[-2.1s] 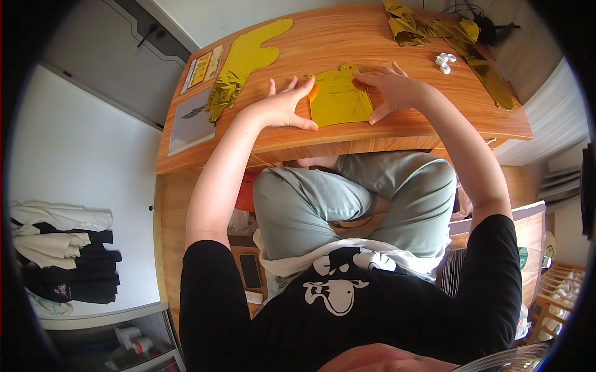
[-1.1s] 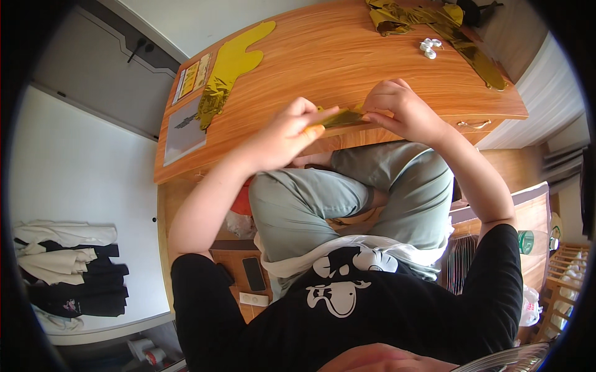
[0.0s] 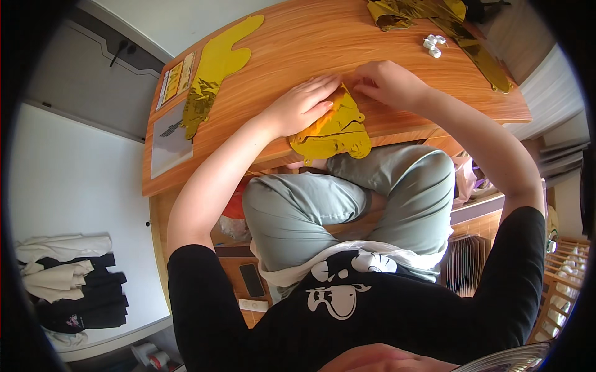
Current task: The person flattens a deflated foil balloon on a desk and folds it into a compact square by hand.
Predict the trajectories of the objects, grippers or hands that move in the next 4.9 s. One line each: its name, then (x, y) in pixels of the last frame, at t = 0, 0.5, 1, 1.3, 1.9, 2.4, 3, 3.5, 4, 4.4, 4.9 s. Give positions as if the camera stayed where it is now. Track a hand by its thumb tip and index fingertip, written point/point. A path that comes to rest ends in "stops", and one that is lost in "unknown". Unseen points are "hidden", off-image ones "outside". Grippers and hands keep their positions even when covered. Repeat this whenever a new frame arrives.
left hand: (329, 105)/(338, 80) (327, 102)/(334, 74) (327, 102)/(333, 75) (329, 102)/(332, 67) (330, 102)/(333, 71) (330, 102)/(334, 74) (331, 103)/(336, 72) (332, 104)/(337, 75) (330, 106)/(338, 75) (302, 75)/(318, 57) (336, 109)/(345, 88)
right hand: (358, 90)/(356, 84) (349, 88)/(341, 80) (346, 87)/(337, 80) (349, 88)/(337, 80) (349, 86)/(340, 81) (344, 88)/(337, 85) (347, 95)/(338, 90) (352, 105)/(345, 101) (353, 118)/(345, 111) (359, 115)/(348, 108) (362, 118)/(350, 110)

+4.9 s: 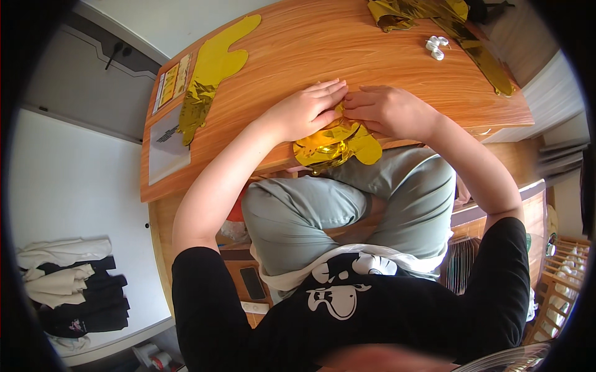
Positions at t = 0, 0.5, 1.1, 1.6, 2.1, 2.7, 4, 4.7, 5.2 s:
left hand: (337, 114)/(346, 91) (336, 132)/(349, 88) (337, 144)/(345, 87) (334, 122)/(350, 92) (323, 92)/(341, 72) (317, 108)/(351, 83) (331, 119)/(346, 93) stops
right hand: (364, 124)/(351, 115) (375, 140)/(358, 125) (367, 133)/(358, 124) (345, 118)/(339, 109) (334, 113)/(329, 101) (347, 127)/(342, 118) (359, 139)/(357, 130) (361, 143)/(357, 129) (362, 134)/(365, 124)

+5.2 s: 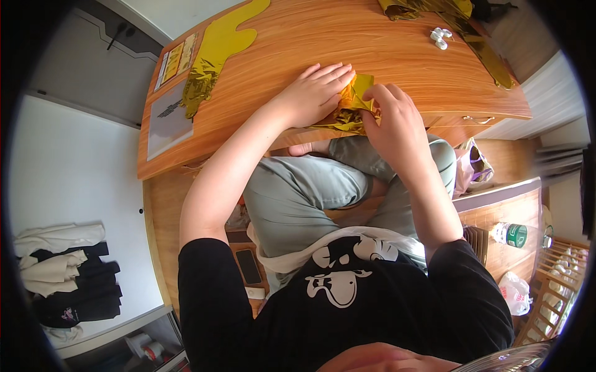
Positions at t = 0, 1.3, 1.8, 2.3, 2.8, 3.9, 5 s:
gold foil balloon: (347, 107) (347, 107) (344, 108) (336, 103) (334, 104) (337, 99) (336, 96)
left hand: (336, 95)/(353, 71) (335, 100)/(354, 72) (331, 98)/(353, 71) (316, 97)/(326, 61) (299, 125)/(315, 73) (342, 155)/(339, 107) (325, 99)/(344, 78)
right hand: (368, 110)/(371, 100) (383, 127)/(364, 114) (360, 97)/(355, 92) (352, 87)/(353, 84) (352, 87)/(355, 85) (355, 90)/(354, 75) (339, 117)/(345, 105)

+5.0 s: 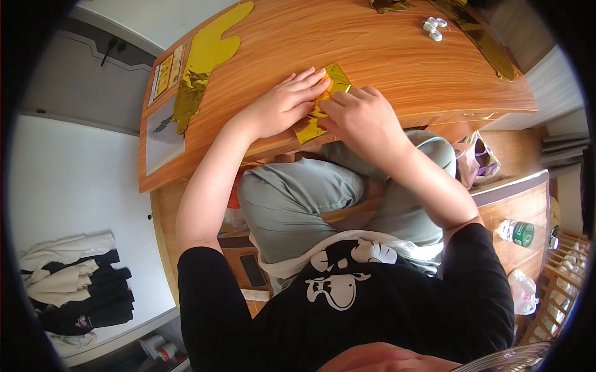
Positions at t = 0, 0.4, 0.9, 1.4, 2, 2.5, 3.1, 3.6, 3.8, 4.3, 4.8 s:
gold foil balloon: (322, 102) (319, 103) (315, 99) (312, 101) (323, 93) (318, 96) (312, 96) stops
left hand: (313, 106)/(331, 82) (315, 109)/(330, 80) (300, 96)/(288, 58) (298, 92)/(273, 73) (294, 93)/(287, 68) (301, 96)/(295, 78) (291, 115)/(274, 92) (288, 109)/(275, 98) (288, 114)/(276, 103) (284, 123)/(274, 114) (282, 127)/(274, 111)
right hand: (326, 125)/(331, 112) (328, 112)/(333, 100) (326, 104)/(330, 98) (323, 77)/(335, 78) (327, 50)/(338, 55) (318, 75)/(331, 75) (316, 103)/(326, 96) (315, 102)/(327, 96) (315, 104)/(325, 97) (317, 111)/(325, 100) (317, 112)/(325, 102)

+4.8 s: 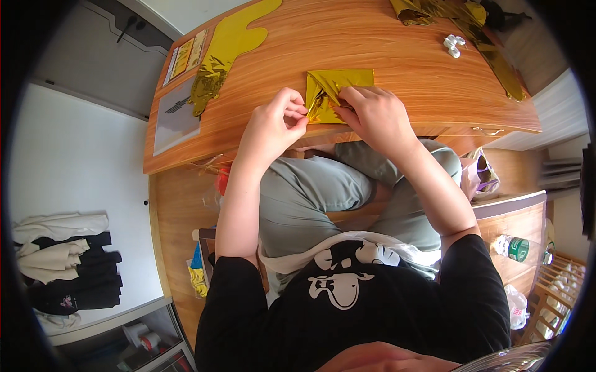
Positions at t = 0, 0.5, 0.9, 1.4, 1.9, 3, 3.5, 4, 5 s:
left hand: (305, 119)/(299, 102) (314, 114)/(305, 103) (314, 112)/(309, 104) (309, 134)/(306, 122) (302, 134)/(298, 120) (310, 138)/(305, 115) (310, 140)/(308, 123) (307, 131)/(309, 119) (321, 90)/(326, 74)
right hand: (341, 109)/(350, 101) (339, 109)/(350, 103) (337, 114)/(337, 94) (332, 134)/(319, 102) (334, 132)/(322, 103) (337, 132)/(322, 108) (334, 133)/(320, 107) (330, 133)/(328, 100) (338, 128)/(334, 101)

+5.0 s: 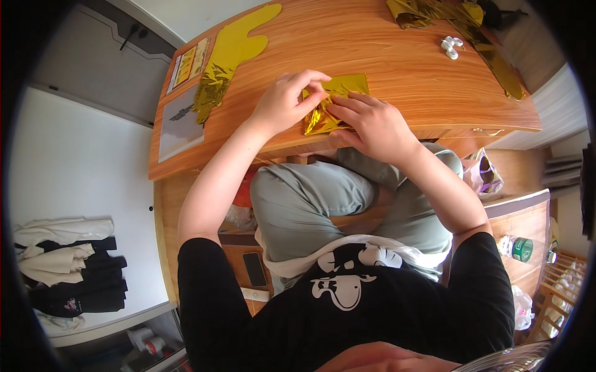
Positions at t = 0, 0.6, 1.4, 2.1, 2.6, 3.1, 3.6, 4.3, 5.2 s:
gold foil balloon: (332, 102) (336, 104) (346, 107) (343, 104) (342, 108) (348, 106) stops
left hand: (320, 96)/(325, 81) (341, 108)/(342, 75) (347, 93)/(352, 73) (345, 83)/(349, 65) (347, 89)/(356, 72) (349, 92)/(358, 76) (352, 101)/(358, 77) (353, 104)/(358, 77) (354, 105)/(358, 77)
right hand: (337, 133)/(333, 107) (343, 110)/(345, 102) (375, 85)/(379, 78) (366, 97)/(360, 85) (365, 99)/(361, 91) (379, 108)/(383, 96) (380, 107)/(389, 99) (378, 111)/(381, 103) (374, 144)/(374, 126)

